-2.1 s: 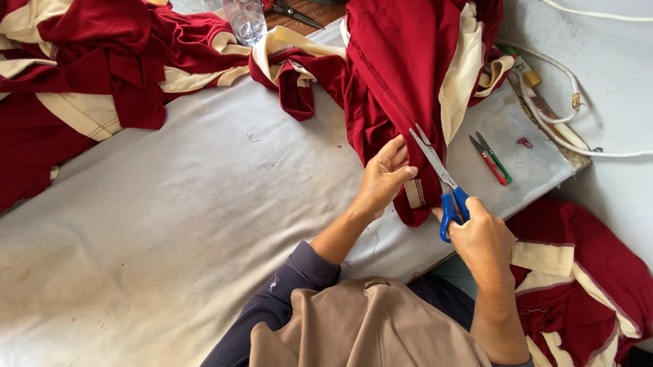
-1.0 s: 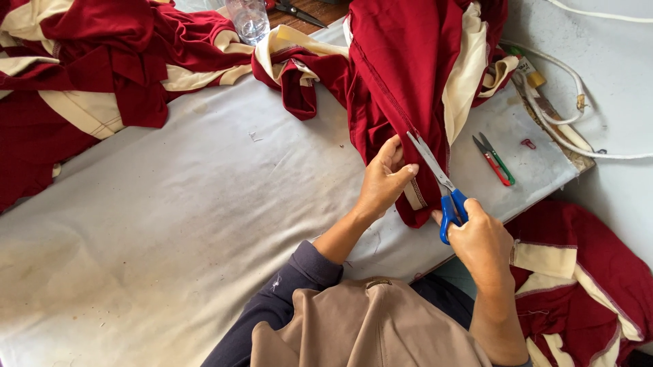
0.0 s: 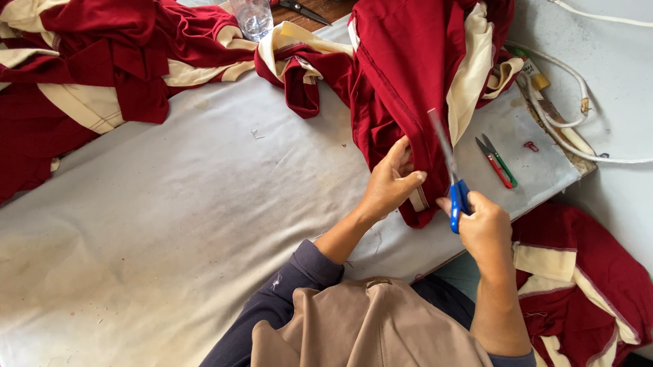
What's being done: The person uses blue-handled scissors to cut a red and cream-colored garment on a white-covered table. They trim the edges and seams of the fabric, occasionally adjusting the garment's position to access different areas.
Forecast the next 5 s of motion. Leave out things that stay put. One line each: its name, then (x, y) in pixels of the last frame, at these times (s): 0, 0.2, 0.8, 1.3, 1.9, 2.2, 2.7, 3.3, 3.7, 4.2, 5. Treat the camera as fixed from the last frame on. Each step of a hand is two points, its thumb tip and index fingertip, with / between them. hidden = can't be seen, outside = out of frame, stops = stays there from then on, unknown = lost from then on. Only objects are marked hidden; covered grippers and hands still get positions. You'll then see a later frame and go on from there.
blue-handled scissors: (453, 177) (483, 157) (478, 189) (466, 203) (467, 206) (458, 192) (460, 196) (454, 180) (452, 187) (451, 179) (450, 178)
left hand: (425, 174)/(416, 129) (442, 194)/(431, 138) (416, 151)/(418, 144) (418, 162)/(419, 144) (419, 163)/(422, 142) (421, 167)/(425, 141) (416, 159)/(415, 132) (419, 162)/(412, 126) (407, 152)/(406, 128) (413, 158)/(411, 126) (415, 162)/(397, 117)
right hand: (437, 204)/(459, 219) (441, 183)/(457, 181) (456, 217)/(470, 214) (455, 240)/(487, 231) (467, 231)/(488, 243) (452, 229)/(480, 223) (473, 223)/(484, 231) (461, 217)/(475, 211) (462, 214)/(474, 223) (467, 214)/(475, 217) (459, 213)/(470, 206)

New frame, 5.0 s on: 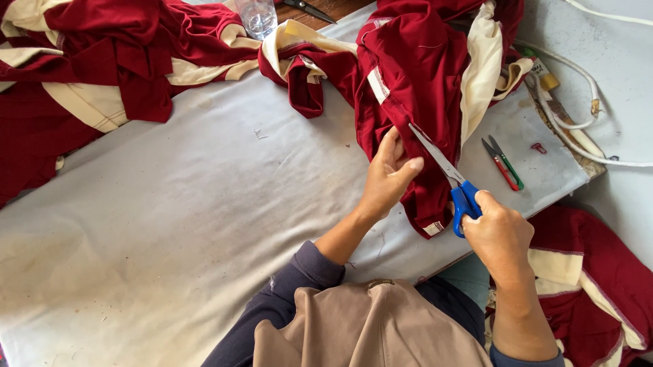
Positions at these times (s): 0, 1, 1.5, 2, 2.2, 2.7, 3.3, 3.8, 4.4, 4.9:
blue-handled scissors: (456, 178) (458, 177) (462, 171) (460, 169) (464, 175) (462, 172) (462, 170) (461, 168) (474, 178) (468, 201)
left hand: (420, 162)/(402, 116) (429, 160)/(404, 114) (437, 165)/(410, 113) (435, 171)/(419, 117) (434, 171)/(417, 115) (426, 160)/(422, 124) (430, 163)/(420, 122) (431, 171)/(422, 131) (418, 152)/(414, 125) (394, 133)/(401, 137)
right hand: (464, 214)/(475, 207) (467, 214)/(478, 208) (471, 206)/(481, 204) (461, 199)/(485, 206) (460, 201)/(492, 216) (455, 203)/(486, 202) (459, 199)/(486, 213) (462, 204)/(474, 201) (449, 208)/(479, 217) (457, 229)/(490, 233)

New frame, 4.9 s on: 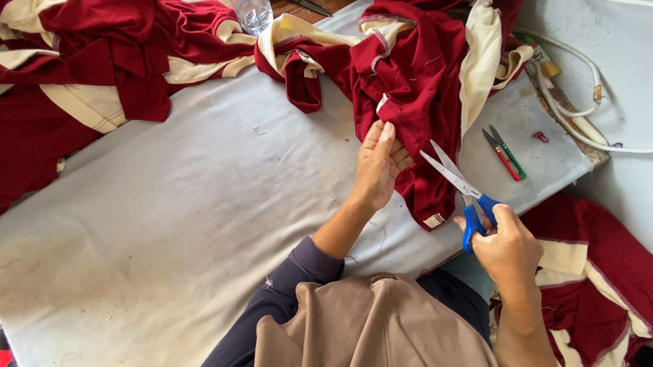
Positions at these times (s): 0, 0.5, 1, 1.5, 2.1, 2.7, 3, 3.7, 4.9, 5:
blue-handled scissors: (469, 193) (489, 186) (468, 131) (556, 195) (513, 161) (506, 154) (538, 182) (463, 164) (469, 184) (474, 184)
red and cream garment: (410, 84) (411, 85) (415, 84) (419, 86) (413, 96) (428, 87) (438, 94) (422, 90) (417, 93) (416, 89)
left hand: (392, 125)/(399, 129) (400, 131)/(400, 127) (410, 143)/(408, 125) (453, 190)/(444, 155) (450, 187)/(460, 161) (448, 187)/(455, 172) (422, 107)/(403, 86) (399, 141)/(392, 126) (409, 133)/(404, 107) (412, 136)/(414, 117)
right hand: (458, 221)/(492, 224) (461, 212)/(493, 220) (453, 156)/(469, 145) (485, 222)/(505, 212) (452, 183)/(471, 184) (463, 160)/(495, 163) (482, 190)/(503, 190) (424, 187)/(438, 184) (440, 215)/(455, 207) (443, 219)/(457, 211)

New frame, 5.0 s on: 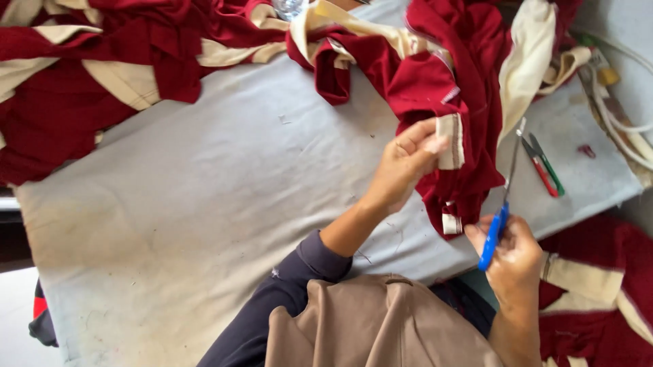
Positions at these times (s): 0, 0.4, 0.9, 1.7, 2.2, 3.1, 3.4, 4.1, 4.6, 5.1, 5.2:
blue-handled scissors: (506, 198) (496, 203) (492, 203) (493, 206) (495, 202) (494, 199) (498, 201) (497, 195) (494, 200) (499, 193) (499, 194)
red and cream garment: (454, 92) (466, 70) (478, 79) (468, 84) stops
left hand: (444, 142)/(448, 121) (443, 137)/(445, 130) (444, 140)/(447, 138) (460, 159)/(460, 126) (473, 171)/(473, 130) (472, 173)/(468, 133) (472, 176)/(469, 136) (462, 169)/(459, 135) (454, 165)/(453, 138) (465, 172)/(465, 138) (464, 171)/(464, 137)
right hand: (467, 231)/(484, 225) (465, 234)/(469, 235) (458, 240)/(487, 251) (482, 244)/(505, 242) (472, 234)/(505, 234) (470, 232)/(499, 235) (477, 232)/(505, 240) (490, 230)/(503, 230) (471, 232)/(502, 235) (471, 227)/(513, 227) (476, 228)/(511, 228)

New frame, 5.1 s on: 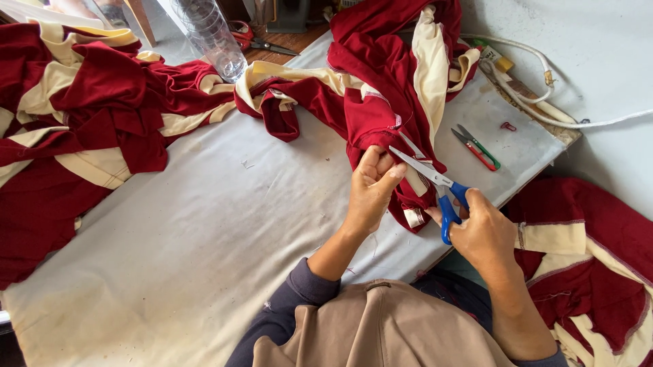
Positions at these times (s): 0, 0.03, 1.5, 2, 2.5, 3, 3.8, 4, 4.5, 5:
left hand: (404, 170)/(396, 142) (403, 169)/(395, 142) (403, 166)/(399, 142) (401, 173)/(396, 149) (386, 159)/(386, 141) (392, 162)/(387, 137) (386, 154)/(387, 140) (385, 159)/(384, 150) (389, 161)/(386, 143) (389, 163)/(384, 143)
right hand: (428, 216)/(461, 206) (432, 215)/(460, 208) (433, 206)/(461, 201) (456, 210)/(467, 206) (454, 211)/(463, 206) (436, 208)/(465, 200) (440, 208)/(477, 206) (432, 211)/(472, 206) (443, 205)/(462, 195) (447, 211)/(463, 208)

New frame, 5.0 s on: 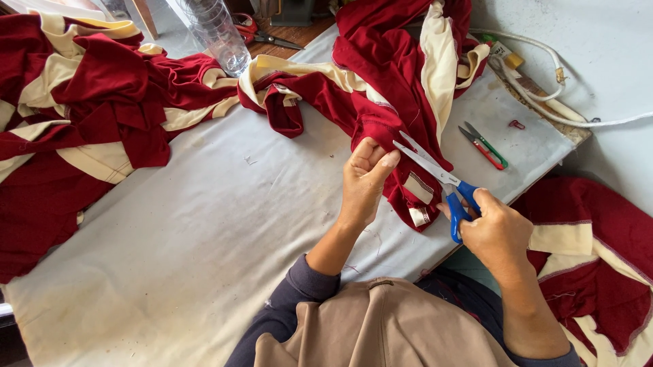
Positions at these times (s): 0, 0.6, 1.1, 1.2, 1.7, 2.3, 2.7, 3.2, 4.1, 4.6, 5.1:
left hand: (393, 160)/(389, 140) (393, 157)/(386, 133) (403, 162)/(393, 131) (402, 163)/(392, 131) (397, 159)/(386, 130) (406, 163)/(386, 126) (416, 171)/(393, 126) (406, 165)/(396, 140) (409, 171)/(387, 134) (418, 176)/(389, 130) (421, 186)/(388, 134)
right hand: (452, 210)/(469, 207) (444, 214)/(470, 214) (453, 206)/(466, 197) (458, 202)/(466, 195) (458, 198)/(466, 200) (457, 208)/(462, 200) (456, 204)/(465, 200) (437, 206)/(465, 201) (441, 208)/(465, 207) (445, 201)/(464, 198) (452, 199)/(462, 195)

